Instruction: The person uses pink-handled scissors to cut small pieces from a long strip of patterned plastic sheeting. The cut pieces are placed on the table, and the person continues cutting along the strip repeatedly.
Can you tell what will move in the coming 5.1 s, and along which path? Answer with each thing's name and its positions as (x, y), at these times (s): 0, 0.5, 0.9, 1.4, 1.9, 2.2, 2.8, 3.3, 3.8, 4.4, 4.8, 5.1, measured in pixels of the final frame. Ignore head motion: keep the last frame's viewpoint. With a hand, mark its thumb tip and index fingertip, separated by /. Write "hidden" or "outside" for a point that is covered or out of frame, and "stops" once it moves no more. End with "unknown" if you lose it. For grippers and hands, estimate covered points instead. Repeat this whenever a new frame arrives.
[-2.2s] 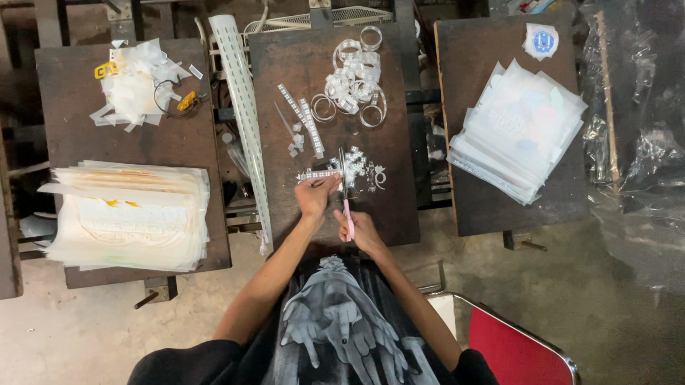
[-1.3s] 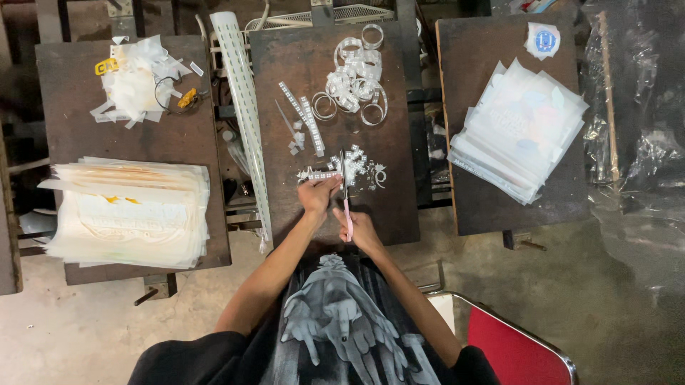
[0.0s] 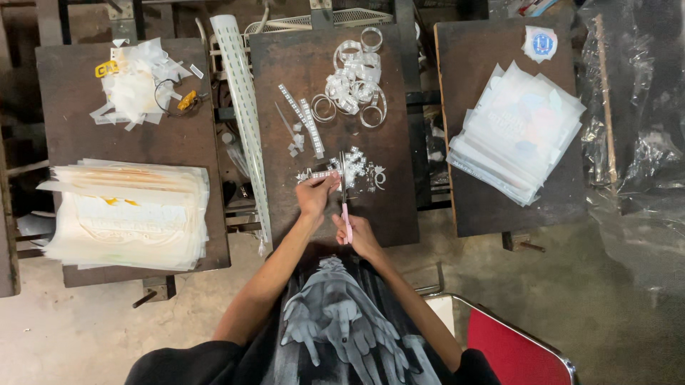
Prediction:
left hand: (338, 173)/(335, 174) (339, 174)/(335, 175) (340, 175)/(335, 176) (337, 176)/(333, 177) (322, 169)/(323, 169) (328, 168)/(327, 168) (339, 176)/(337, 176) (338, 175)/(337, 176) (337, 177)/(334, 177) (335, 179)/(333, 179) (326, 171)/(326, 168) (333, 174)/(332, 171)

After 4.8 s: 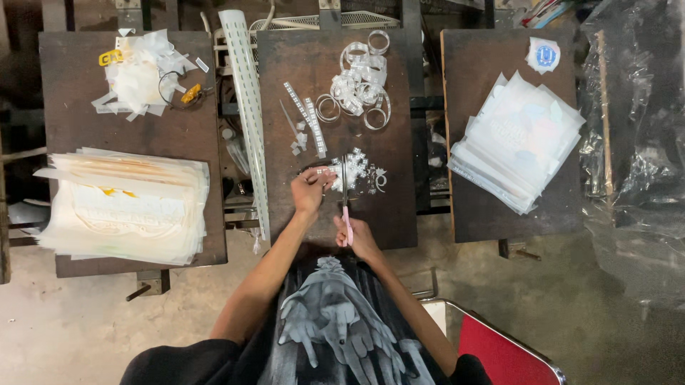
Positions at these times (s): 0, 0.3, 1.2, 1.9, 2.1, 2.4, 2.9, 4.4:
left hand: (329, 172)/(328, 168) (336, 174)/(335, 172) (339, 177)/(335, 175) (337, 178)/(334, 176) (331, 173)/(331, 172) (335, 171)/(334, 168) (336, 175)/(332, 171) (340, 180)/(336, 175)

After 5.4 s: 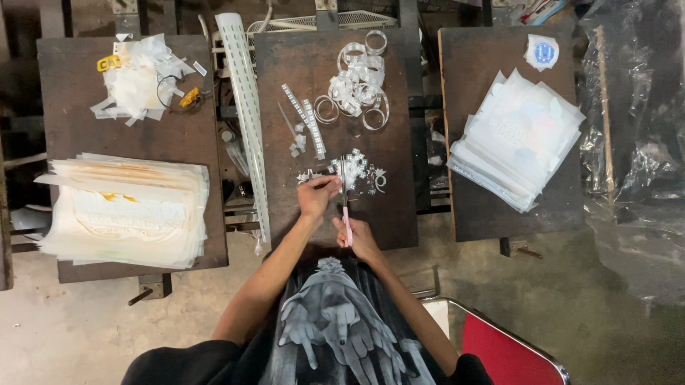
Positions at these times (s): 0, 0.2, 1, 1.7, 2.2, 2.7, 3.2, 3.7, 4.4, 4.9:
pink-handled scissors: (345, 205) (345, 205) (344, 206) (344, 204) (354, 200) (349, 199) (334, 166) (333, 137) (321, 143) (325, 155)
patterned plastic strip: (315, 135) (315, 135) (315, 135) (315, 135) (315, 135) (315, 135) (315, 135) (315, 135) (305, 136) (282, 161)
left hand: (340, 181)/(338, 177) (340, 180)/(338, 176) (340, 182)/(336, 178) (340, 180)/(337, 176) (342, 169)/(340, 167) (319, 152)/(315, 135) (323, 159)/(316, 140) (318, 154)/(316, 144) (306, 164)/(302, 150) (305, 181)/(287, 172)
right hand: (330, 220)/(340, 239) (330, 219)/(341, 238) (331, 220)/(343, 239) (330, 217)/(340, 234) (339, 213)/(346, 229) (334, 214)/(342, 229) (317, 183)/(325, 195) (322, 159)/(330, 158) (306, 169)/(314, 166) (311, 181)/(316, 183)

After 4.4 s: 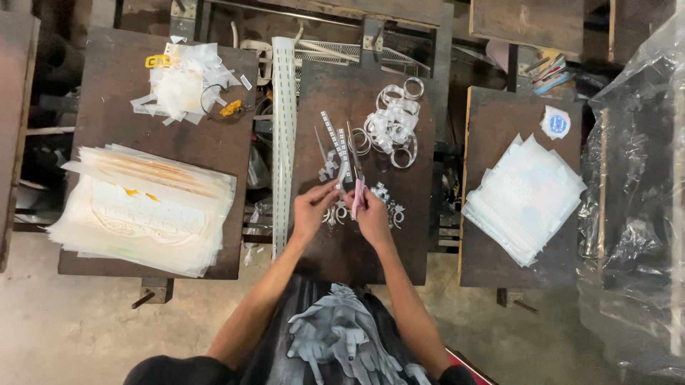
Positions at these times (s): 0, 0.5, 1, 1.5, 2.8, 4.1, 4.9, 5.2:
pink-handled scissors: (358, 176) (363, 189) (341, 203) (332, 200) (331, 207) (376, 224) (365, 239) (368, 238)
patterned plastic strip: (344, 167) (317, 187) (293, 186) (299, 183) (299, 189) (330, 209) (341, 206) (344, 208)
left hand: (341, 194)/(340, 180) (338, 211)/(320, 198) (320, 179)/(315, 174) (327, 177)/(322, 176) (324, 187)/(320, 188) (355, 211)/(350, 212) (367, 208)/(361, 206) (370, 212)/(363, 209)
right hand: (340, 198)/(346, 196) (346, 212)/(349, 214) (331, 230)/(329, 234) (321, 219)/(328, 238) (322, 227)/(330, 238) (361, 251)/(378, 250) (353, 256)/(355, 262) (355, 255)/(358, 260)

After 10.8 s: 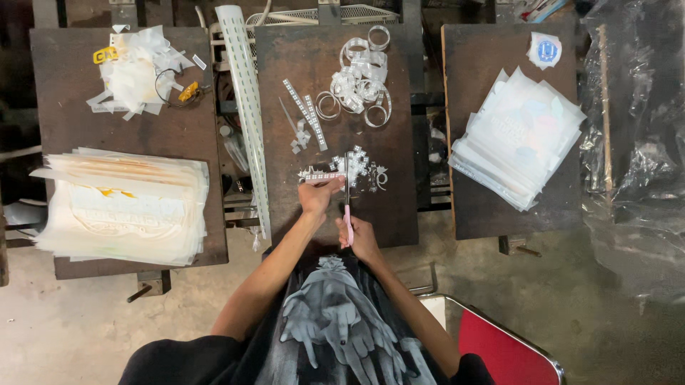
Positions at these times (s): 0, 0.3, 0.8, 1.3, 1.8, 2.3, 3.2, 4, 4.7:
left hand: (346, 178)/(338, 179) (341, 180)/(334, 181) (329, 174)/(327, 174) (333, 173)/(332, 173) (342, 177)/(337, 177) (343, 178)/(337, 177) (344, 177)/(337, 177) (331, 172)/(330, 173) (339, 178)/(333, 176)

